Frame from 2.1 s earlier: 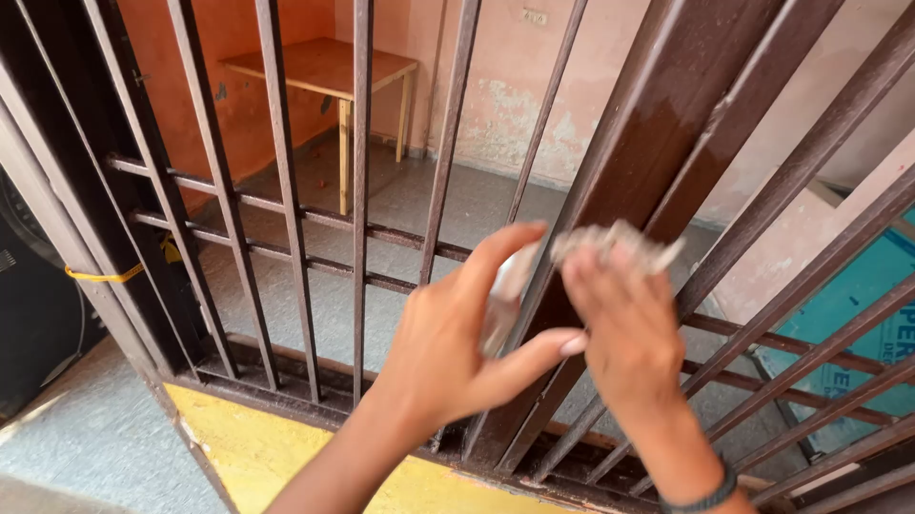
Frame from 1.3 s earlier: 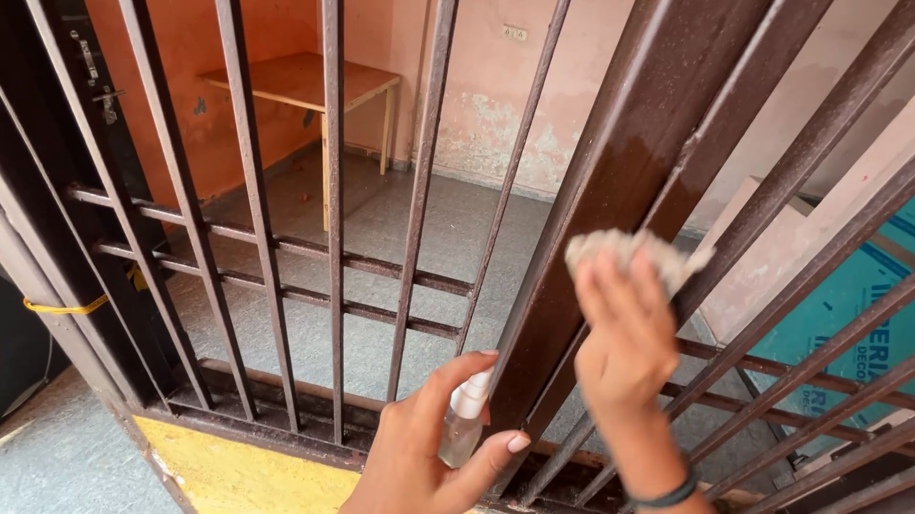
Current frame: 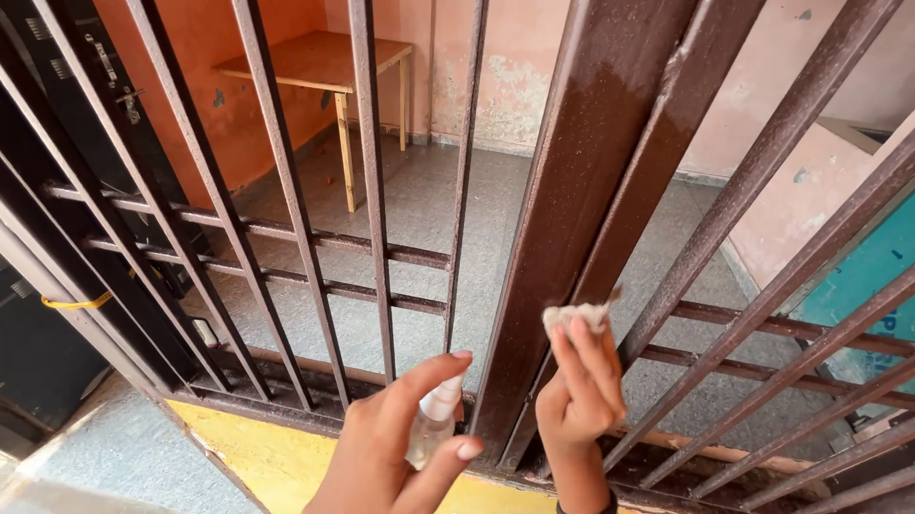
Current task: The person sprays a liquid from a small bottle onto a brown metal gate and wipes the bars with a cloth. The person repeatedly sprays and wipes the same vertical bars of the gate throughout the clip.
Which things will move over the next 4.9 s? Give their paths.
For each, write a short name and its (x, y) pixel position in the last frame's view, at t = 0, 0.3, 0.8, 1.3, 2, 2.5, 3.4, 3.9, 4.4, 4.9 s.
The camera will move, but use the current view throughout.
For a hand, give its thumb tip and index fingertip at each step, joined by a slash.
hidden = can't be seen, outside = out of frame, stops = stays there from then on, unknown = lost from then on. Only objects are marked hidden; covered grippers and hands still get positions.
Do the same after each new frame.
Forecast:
small clear spray bottle: (435, 421) (438, 422) (424, 421) (453, 415) (467, 431) (439, 448) (411, 451) (406, 451) (420, 463) (446, 471)
off-white cloth: (578, 320) (561, 375) (576, 351) (587, 281) (536, 351) (570, 306) (516, 339) (569, 257) (574, 189) (564, 187)
left hand: (476, 441)/(461, 364) (479, 437)/(462, 356) (470, 426)/(447, 351) (494, 422)/(473, 365) (505, 442)/(492, 375) (475, 448)/(467, 393) (449, 449)/(438, 393) (441, 445)/(432, 395) (459, 462)/(448, 414) (488, 472)/(474, 412)
right hand: (570, 352)/(561, 335) (555, 402)/(543, 380) (555, 392)/(539, 371) (572, 326)/(546, 303) (519, 381)/(508, 370) (550, 349)/(530, 329) (491, 378)/(484, 356) (524, 300)/(527, 278) (529, 250)/(514, 229) (540, 244)/(510, 227)

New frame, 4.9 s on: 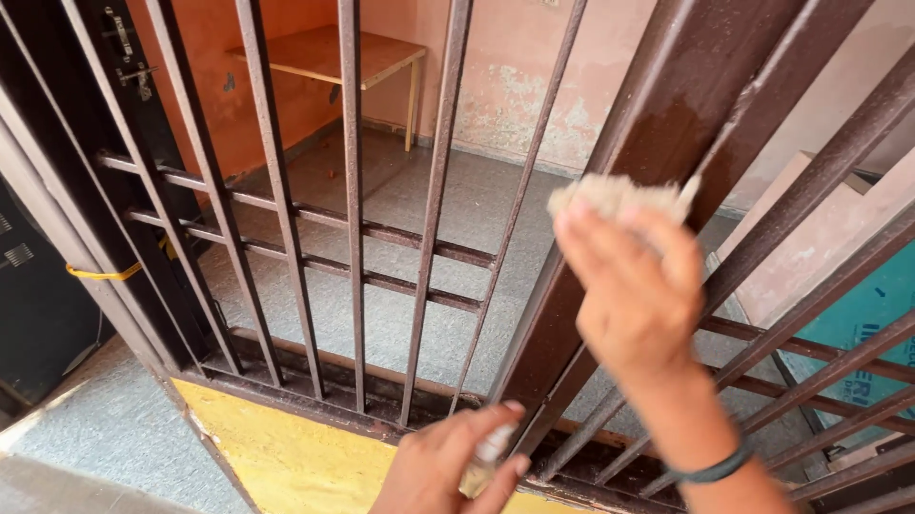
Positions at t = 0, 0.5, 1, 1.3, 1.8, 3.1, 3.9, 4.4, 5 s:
small clear spray bottle: (485, 460) (475, 422) (487, 417) (455, 405) (490, 420) (577, 495) (577, 455) (600, 465) (609, 477)
off-white cloth: (623, 200) (633, 270) (592, 343) (594, 364) (590, 358) (454, 429) (530, 405) (558, 392) (570, 393)
left hand: (524, 462)/(513, 405) (514, 428)/(483, 355) (519, 422)/(495, 353) (480, 412)/(456, 352) (516, 424)/(508, 370) (452, 412)/(445, 381) (516, 442)/(538, 426) (538, 417)/(565, 404) (561, 413)/(589, 402)
right hand: (594, 251)/(566, 233) (620, 310)/(612, 281) (585, 369)/(583, 342) (581, 388)/(581, 365) (572, 387)/(564, 370) (565, 471)/(605, 423) (551, 441)/(604, 383) (572, 449)/(650, 391) (579, 467)/(669, 408)

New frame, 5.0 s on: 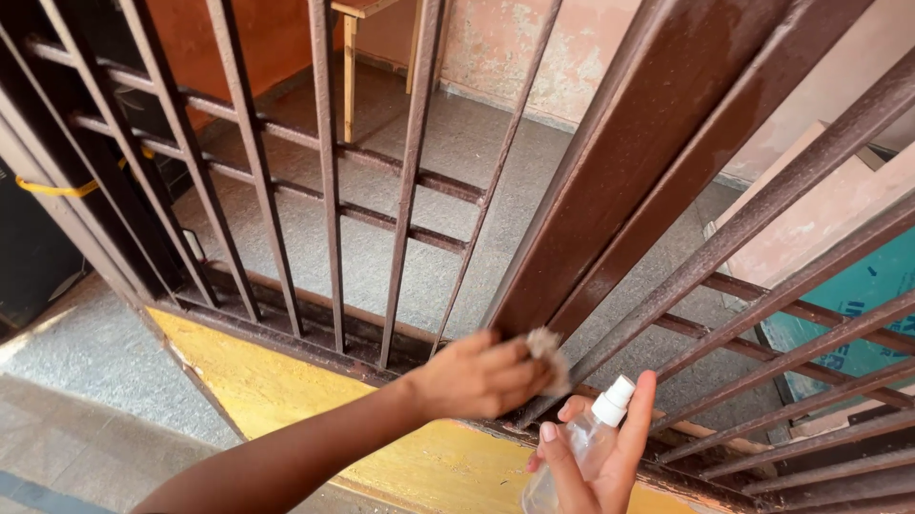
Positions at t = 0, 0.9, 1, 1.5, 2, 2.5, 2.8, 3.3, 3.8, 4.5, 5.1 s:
small clear spray bottle: (579, 445) (567, 432) (556, 420) (557, 435) (553, 433) (542, 420) (559, 429) (555, 416) (566, 431) (566, 433) (557, 436)
off-white cloth: (548, 360) (513, 381) (510, 380) (521, 356) (525, 330) (519, 373) (529, 299) (514, 370) (550, 342) (567, 305) (554, 339)
left hand: (537, 379)/(566, 371) (500, 413)/(527, 398) (495, 413)/(519, 398) (507, 381)/(529, 357) (517, 358)/(535, 333) (510, 413)/(523, 395) (527, 338)/(539, 308) (501, 404)/(523, 385) (531, 368)/(564, 350) (543, 338)/(574, 316) (539, 364)/(566, 349)
right hand: (550, 434)/(648, 382) (535, 410)/(611, 367) (530, 403)/(589, 358) (532, 407)/(622, 381) (530, 417)/(607, 384) (520, 410)/(569, 367) (531, 412)/(618, 380) (529, 398)/(591, 356) (539, 406)/(623, 370) (543, 409)/(633, 374) (533, 417)/(611, 376)

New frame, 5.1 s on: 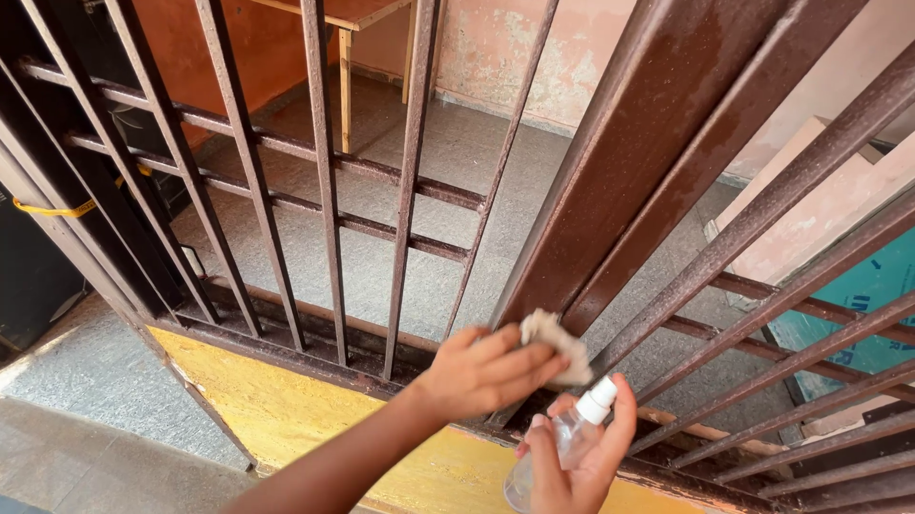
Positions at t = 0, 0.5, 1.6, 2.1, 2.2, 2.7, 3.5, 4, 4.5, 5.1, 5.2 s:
small clear spray bottle: (563, 444) (565, 449) (578, 454) (590, 396) (590, 398) (614, 452) (582, 447) (571, 428) (570, 436) stops
off-white cloth: (556, 346) (519, 397) (515, 399) (544, 346) (543, 347) (632, 265) (560, 310) (514, 385) (560, 328) (550, 349) (571, 331)
left hand: (542, 371)/(568, 355) (507, 428)/(528, 415) (501, 421)/(525, 409) (528, 381)/(560, 367) (527, 381)/(559, 367) (598, 306)/(640, 279) (548, 344)/(573, 327) (499, 409)/(524, 394) (542, 356)/(574, 340) (535, 382)/(566, 370) (554, 356)/(587, 342)
right hand: (538, 426)/(615, 381) (543, 425)/(623, 388) (557, 423)/(626, 388) (562, 376)/(631, 327) (562, 380)/(628, 330) (593, 418)/(699, 401) (554, 421)/(650, 384) (548, 410)/(609, 367) (556, 411)/(642, 363) (557, 408)/(627, 359) (563, 412)/(637, 360)

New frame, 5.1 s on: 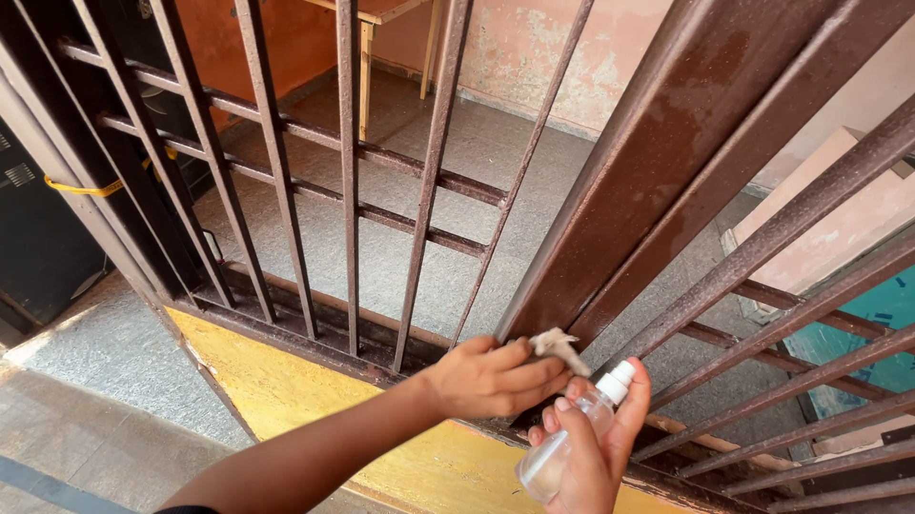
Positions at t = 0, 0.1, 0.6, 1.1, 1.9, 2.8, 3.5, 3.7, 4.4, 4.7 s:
small clear spray bottle: (572, 435) (578, 437) (581, 427) (601, 434) (559, 412) (607, 466) (598, 467) (592, 468) (604, 464) (629, 431)
off-white cloth: (558, 348) (581, 331) (541, 367) (604, 295) (679, 190) hidden hidden hidden (504, 383) (524, 371)
left hand: (542, 380)/(573, 370) (562, 355)/(597, 342) (532, 395)/(552, 386) (578, 323)/(621, 312) (631, 233)/(699, 209) (616, 337)/(616, 291) (558, 414)/(543, 384) (631, 327)/(611, 291) (529, 426)/(513, 405) (542, 416)/(536, 385)
right hand: (562, 408)/(635, 362) (569, 412)/(646, 363) (569, 400)/(652, 347) (581, 409)/(672, 352) (535, 389)/(596, 343) (582, 438)/(661, 388) (584, 439)/(664, 404) (573, 439)/(645, 399) (589, 437)/(670, 401) (607, 405)/(686, 353)

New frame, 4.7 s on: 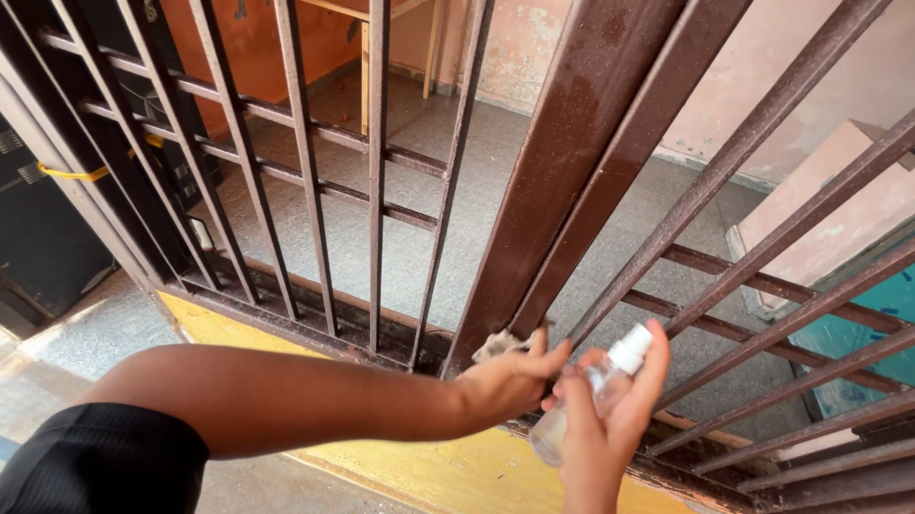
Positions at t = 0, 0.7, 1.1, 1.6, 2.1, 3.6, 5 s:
small clear spray bottle: (589, 397) (601, 436) (563, 404) (564, 399) (560, 401) (537, 397) (534, 369)
off-white cloth: (500, 347) (585, 263) (479, 389) (492, 359) (510, 315) (509, 317) (516, 315)
left hand: (516, 390)/(512, 361) (569, 313)/(564, 280) (509, 413)/(519, 387) (543, 350)/(536, 323) (539, 351)/(537, 319) (480, 336)/(510, 319) (498, 348)/(521, 337)
right hand: (568, 372)/(646, 324) (583, 405)/(681, 375) (540, 378)/(608, 337) (536, 378)/(615, 332) (537, 386)/(615, 330) (510, 371)/(601, 347) (511, 350)/(571, 305)

